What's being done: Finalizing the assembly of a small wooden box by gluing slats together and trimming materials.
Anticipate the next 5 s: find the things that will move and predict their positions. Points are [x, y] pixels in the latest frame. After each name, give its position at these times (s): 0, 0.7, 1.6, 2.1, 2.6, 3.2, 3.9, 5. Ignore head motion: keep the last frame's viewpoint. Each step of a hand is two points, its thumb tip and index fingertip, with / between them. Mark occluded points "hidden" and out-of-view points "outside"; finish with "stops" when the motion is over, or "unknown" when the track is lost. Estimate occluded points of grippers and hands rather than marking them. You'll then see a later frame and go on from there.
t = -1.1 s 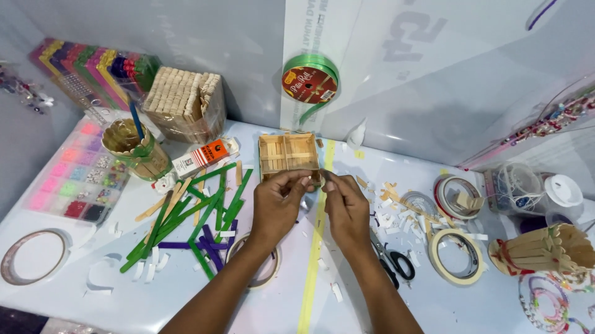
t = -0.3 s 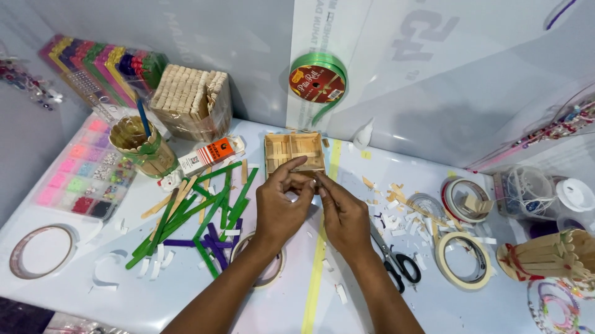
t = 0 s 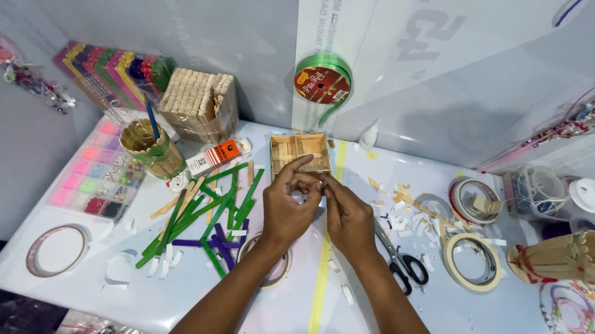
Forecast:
left hand: [316, 188]/[311, 154] [313, 186]/[307, 159] [316, 190]/[314, 166] [316, 183]/[320, 172] [318, 181]/[320, 171] [318, 180]/[322, 173] [321, 179]/[324, 169] [319, 182]/[315, 165]
right hand: [330, 190]/[323, 173] [331, 193]/[326, 171] [344, 187]/[339, 173] [342, 190]/[333, 180] [336, 190]/[329, 181] [332, 192]/[328, 180] [335, 190]/[330, 177] [331, 189]/[324, 179]

